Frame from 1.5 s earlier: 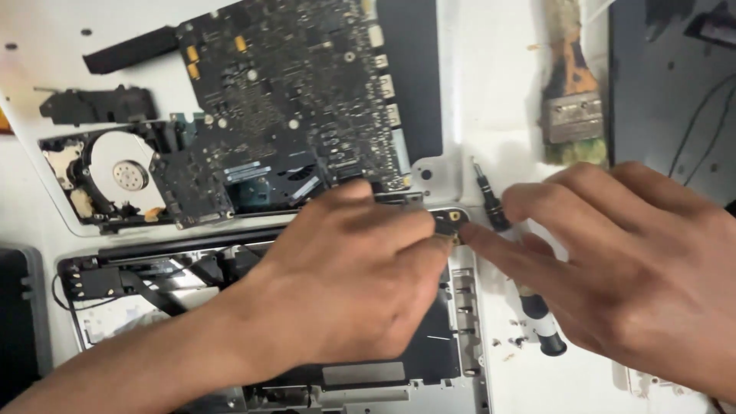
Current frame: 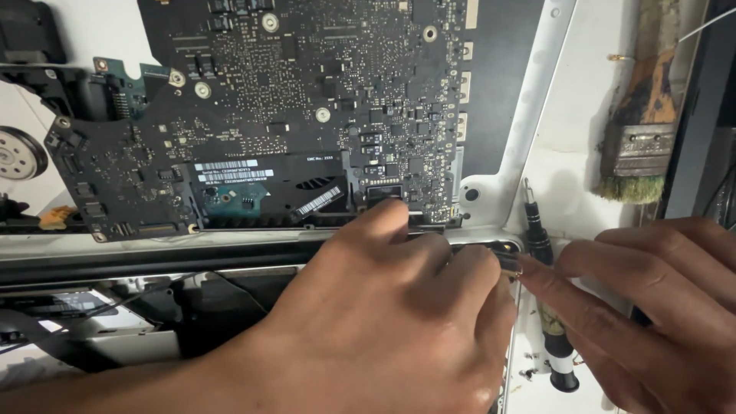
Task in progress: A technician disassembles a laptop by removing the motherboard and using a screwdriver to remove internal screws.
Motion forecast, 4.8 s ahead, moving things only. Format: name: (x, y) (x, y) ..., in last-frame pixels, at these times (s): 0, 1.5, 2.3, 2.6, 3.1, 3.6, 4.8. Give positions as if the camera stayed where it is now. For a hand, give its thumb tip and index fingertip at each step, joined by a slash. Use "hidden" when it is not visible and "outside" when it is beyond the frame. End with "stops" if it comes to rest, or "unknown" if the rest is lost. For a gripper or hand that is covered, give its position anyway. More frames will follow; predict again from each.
left hand: (520, 389)/(465, 312) (534, 384)/(472, 300) (505, 314)/(485, 293) (477, 303)/(458, 294) (467, 285)/(463, 293) (474, 268)/(473, 283) (486, 288)/(485, 273)
right hand: (570, 300)/(519, 266) (548, 349)/(512, 281) (531, 312)/(529, 273) (520, 308)/(525, 265) (507, 309)/(529, 256) (510, 312)/(531, 256) (524, 327)/(536, 256)

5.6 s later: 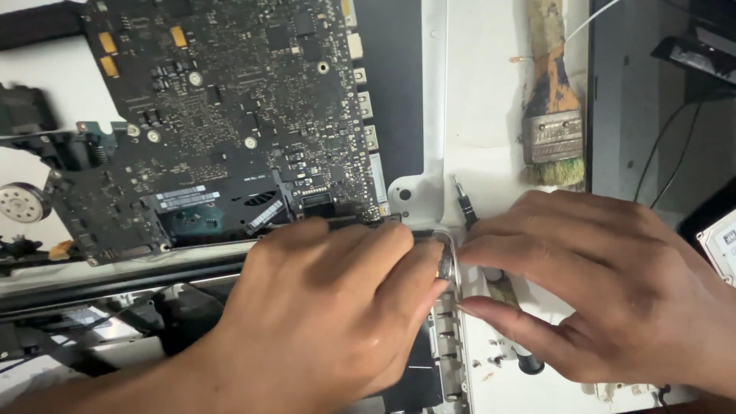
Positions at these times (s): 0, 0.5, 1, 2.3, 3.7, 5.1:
small black power connector board with gold screw holes and cable: (444, 262) (442, 253) (425, 255) (435, 251) (432, 258) (442, 254)
left hand: (429, 263)/(412, 268) (397, 306)/(405, 274) (343, 287)/(390, 244) (400, 294)/(402, 240) (376, 282)/(402, 229) (401, 299)/(386, 310)
right hand: (467, 317)/(465, 254) (457, 309)/(453, 266) (444, 300)/(443, 245) (440, 291)/(440, 240) (442, 291)/(445, 243) (481, 281)/(471, 248)

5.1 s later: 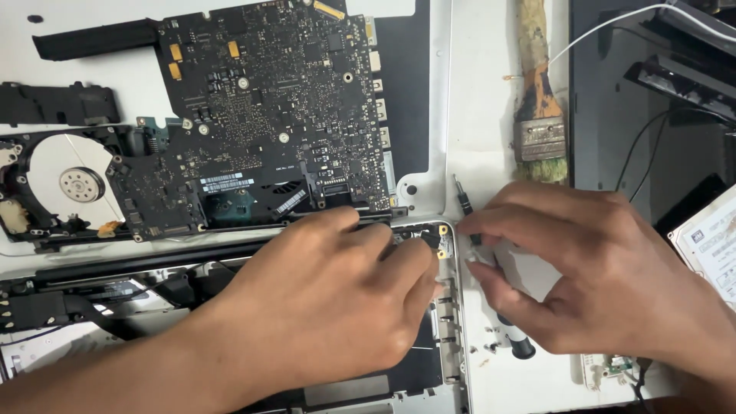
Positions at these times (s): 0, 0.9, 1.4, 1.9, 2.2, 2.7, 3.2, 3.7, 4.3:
small black power connector board with gold screw holes and cable: (438, 241) (444, 243) (438, 234) (442, 235) hidden hidden hidden (462, 238) (460, 243)
left hand: (402, 280)/(388, 292) (422, 265)/(406, 290) (410, 259)/(413, 256) (424, 250)/(410, 275) (428, 255)/(442, 224) (408, 263)/(439, 224) (416, 246)/(432, 219) (421, 236)/(427, 218) (404, 240)/(426, 232)
right hand: (472, 262)/(463, 234) (470, 270)/(468, 242) (470, 270)/(465, 239) (468, 270)/(468, 243) (468, 270)/(467, 242) (465, 269)/(462, 240) (463, 269)/(465, 239) (458, 262)/(461, 228) (455, 271)/(454, 234)

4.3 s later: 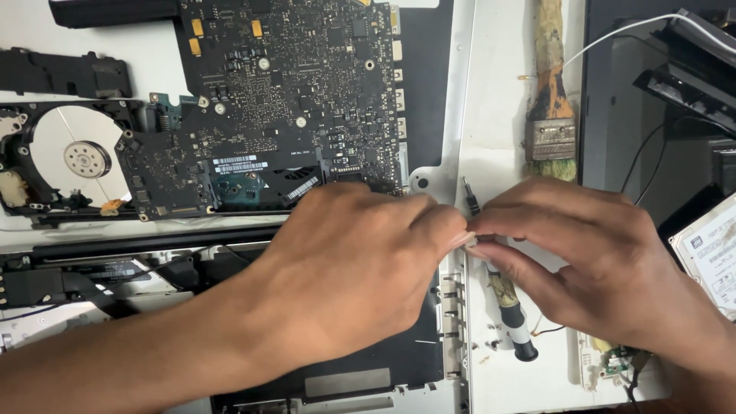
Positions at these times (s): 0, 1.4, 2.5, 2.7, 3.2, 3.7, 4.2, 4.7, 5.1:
small black power connector board with gold screw holes and cable: (477, 238) (506, 257) (475, 252) (471, 249) (467, 243) (474, 237) (471, 246) (468, 243) (467, 240)
left hand: (421, 233)/(442, 227) (472, 271)/(459, 279) (419, 256)/(424, 222) (434, 255)/(430, 234) (430, 223)/(423, 218) (431, 259)/(435, 234) (426, 265)/(427, 259) (435, 265)/(423, 252) (428, 270)/(419, 254)
right hand: (471, 266)/(473, 229) (510, 282)/(501, 242) (478, 279)/(485, 254) (474, 275)/(488, 263) (469, 268)/(477, 231) (473, 268)/(471, 217) (481, 271)/(482, 236) (469, 274)/(479, 225) (462, 273)/(462, 221)

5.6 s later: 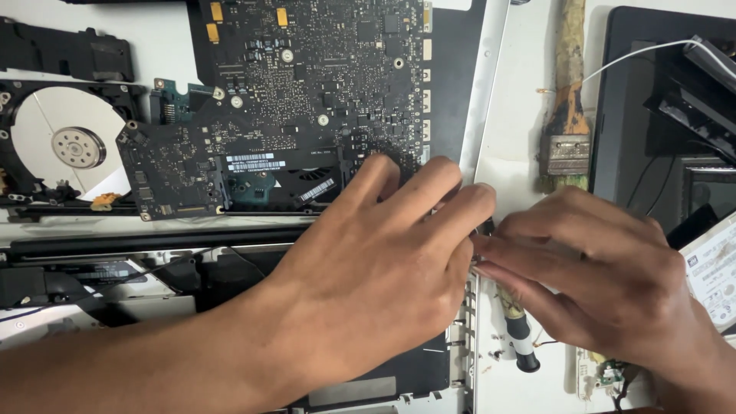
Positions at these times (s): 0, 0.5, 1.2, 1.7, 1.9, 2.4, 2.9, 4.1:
small black power connector board with gold screw holes and cable: (475, 252) (472, 253) (470, 259) (469, 263) (468, 263) (473, 261) (473, 268) hidden
left hand: (426, 267)/(429, 250) (420, 266)/(414, 259) (437, 276)/(424, 264) (433, 267)/(409, 272) (438, 279)/(408, 282) (442, 268)/(420, 262) (434, 263)/(456, 229) (421, 240)/(432, 249)
right hand: (478, 271)/(486, 246) (476, 271)/(481, 246) (475, 272)/(489, 254) (476, 281)/(477, 258) (475, 283)/(473, 256) (474, 277)/(479, 251) (470, 288)/(482, 257) (525, 263)/(476, 246)

